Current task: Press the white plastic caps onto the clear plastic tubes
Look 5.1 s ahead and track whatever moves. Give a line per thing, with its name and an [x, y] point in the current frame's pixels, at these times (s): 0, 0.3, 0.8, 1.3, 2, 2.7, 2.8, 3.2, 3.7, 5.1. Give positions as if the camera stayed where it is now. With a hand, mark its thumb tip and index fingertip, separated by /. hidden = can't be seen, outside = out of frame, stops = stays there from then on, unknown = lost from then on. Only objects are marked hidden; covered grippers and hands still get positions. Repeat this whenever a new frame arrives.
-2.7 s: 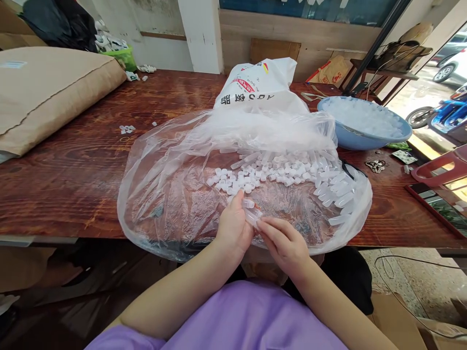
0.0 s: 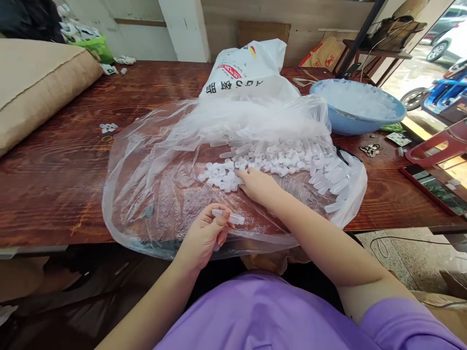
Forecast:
clear plastic tube: [229, 217] [231, 215] [232, 225] [244, 229] [247, 233] [279, 257] hidden hidden hidden hidden
clear plastic tube: [217, 244] [213, 243] [219, 254] [224, 255] hidden hidden hidden [252, 252] [251, 215] [242, 217]
white plastic cap: hidden hidden [240, 224] [257, 232] [261, 234] hidden hidden hidden hidden hidden
white plastic cap: hidden [240, 190] [240, 190] [240, 190] [240, 190] [247, 188] [248, 187] [251, 197] [259, 219] [250, 222]
left hand: [232, 210]/[228, 214] [230, 211]/[232, 210] [239, 217]/[238, 228] [246, 218]/[244, 231] [253, 229]/[250, 230] [279, 258]/[285, 262] [279, 246]/[288, 253] [266, 254]/[269, 250] [245, 200]/[245, 204] [246, 211]/[242, 211]
right hand: [243, 183]/[239, 178] [249, 188]/[249, 183] [246, 229]/[238, 223] [258, 238]/[249, 232] [259, 225]/[261, 247] [245, 192]/[248, 186] [243, 193]/[248, 185] [264, 210]/[257, 204] [267, 233]/[253, 226] [250, 221]/[255, 240]

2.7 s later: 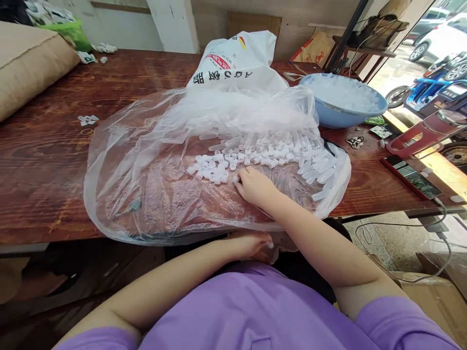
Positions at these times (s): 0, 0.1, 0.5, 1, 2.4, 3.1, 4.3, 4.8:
clear plastic tube: hidden hidden [240, 237] [239, 203] [230, 205] hidden hidden hidden
white plastic cap: [236, 179] [237, 179] [240, 187] [246, 205] [237, 209] hidden hidden hidden
left hand: [269, 245]/[274, 249] [268, 234]/[278, 240] [254, 238]/[257, 235] [234, 189]/[233, 193] [234, 198]/[229, 199] [254, 247]/[260, 253] [241, 140]/[239, 131] [230, 148]/[237, 137]
right hand: [235, 183]/[238, 178] [233, 184]/[237, 176] [252, 198]/[246, 194] [255, 220]/[241, 212] [238, 208]/[244, 227] [235, 230]/[247, 241] [252, 200]/[249, 197] [252, 200]/[248, 198]

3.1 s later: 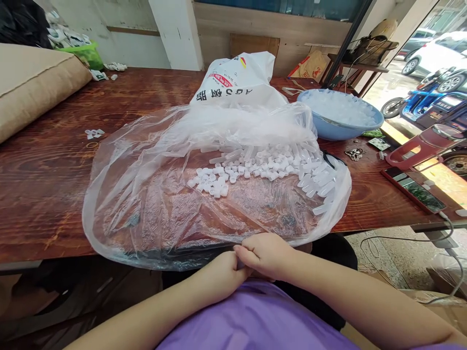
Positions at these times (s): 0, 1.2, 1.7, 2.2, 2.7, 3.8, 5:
clear plastic tube: hidden hidden hidden hidden hidden [251, 206] [234, 207]
left hand: [254, 267]/[261, 274] [242, 154]/[240, 144] [231, 161]/[238, 150] [249, 153]/[248, 149] unknown
right hand: [235, 248]/[248, 260] [253, 215]/[249, 211] [252, 215]/[249, 213] [252, 215]/[249, 213] [252, 215]/[249, 213] [255, 213]/[249, 201] [286, 199]/[284, 187]

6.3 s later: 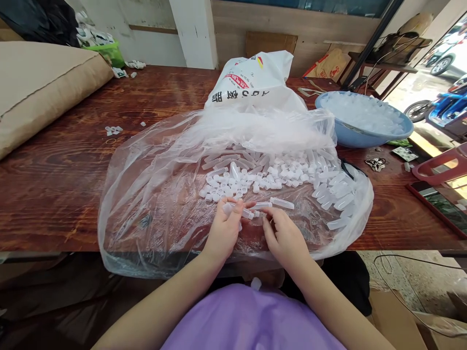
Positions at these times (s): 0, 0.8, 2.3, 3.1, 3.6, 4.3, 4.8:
brown paper bag of tubes: [263, 275] [281, 273] [289, 267] [277, 267] [278, 269] [281, 262] [278, 264]
clear plastic tube: [228, 209] [259, 314] hidden hidden hidden hidden hidden
left hand: [243, 201]/[237, 204] [270, 295]/[289, 296] [240, 279]/[248, 277] [249, 309]/[261, 303] [248, 309]/[261, 303] [243, 290]/[251, 286] [237, 276]/[237, 275]
right hand: [266, 221]/[258, 214] [292, 271]/[289, 271] [255, 247]/[252, 236] [296, 256]/[292, 253] [288, 251]/[283, 240] [279, 290]/[275, 283] [281, 286]/[278, 273]

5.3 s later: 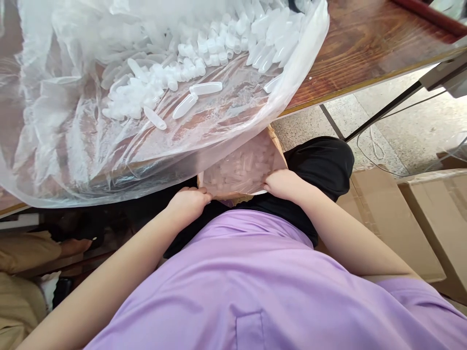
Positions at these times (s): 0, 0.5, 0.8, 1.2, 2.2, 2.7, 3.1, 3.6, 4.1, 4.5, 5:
brown paper bag of tubes: [241, 167] [242, 170] [240, 169] [238, 167] [225, 162] stops
clear plastic tube: hidden hidden hidden hidden hidden [195, 214] [191, 220] [178, 198] [184, 176] [183, 181] [197, 180]
clear plastic tube: hidden hidden hidden hidden [169, 174] [185, 199] [182, 220] [156, 203] [162, 186] [168, 186] [177, 190]
white plastic cap: hidden hidden hidden hidden hidden hidden hidden hidden [198, 167] [193, 179] [213, 178]
left hand: [201, 201]/[206, 204] [203, 211]/[208, 214] [199, 193]/[210, 187] [187, 179]/[197, 164] [195, 173]/[193, 171] [201, 192]/[203, 205] [195, 224]/[203, 224] [176, 200]/[187, 202] [184, 177]/[198, 174] [187, 182]/[202, 186] [190, 183]/[204, 180]
right hand: [264, 185]/[267, 186] [263, 195]/[266, 194] [267, 195]/[268, 196] [254, 173]/[250, 173] unknown

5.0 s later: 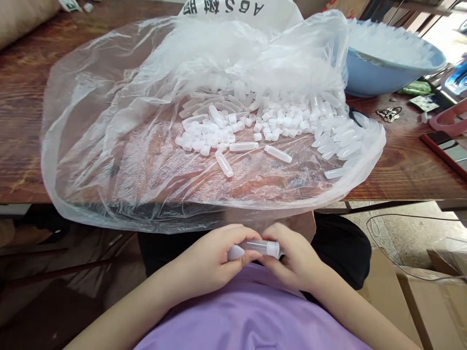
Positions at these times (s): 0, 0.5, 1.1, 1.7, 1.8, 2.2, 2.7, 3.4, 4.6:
clear plastic tube: [257, 247] [254, 248] [251, 243] [258, 238] [258, 240] [266, 244] hidden hidden hidden
clear plastic tube: [236, 253] [233, 255] [235, 255] [238, 245] [238, 247] [249, 242] [247, 235] [242, 222] [248, 225]
white plastic cap: [273, 250] [268, 250] [259, 242] [265, 233] [265, 236] hidden hidden hidden hidden
left hand: [257, 254]/[262, 248] [255, 253]/[259, 248] [250, 248]/[256, 249] [268, 243]/[261, 257] [267, 244]/[259, 258] [278, 246]/[265, 257] [271, 223]/[261, 233] [243, 212]/[242, 216] [251, 213]/[246, 222]
right hand: [263, 255]/[265, 249] [268, 260]/[264, 251] [262, 237]/[267, 257] [271, 246]/[266, 230] [270, 246]/[262, 235] [279, 239]/[270, 231] [264, 135]/[255, 137] [264, 236]/[254, 218] [263, 236]/[258, 236]

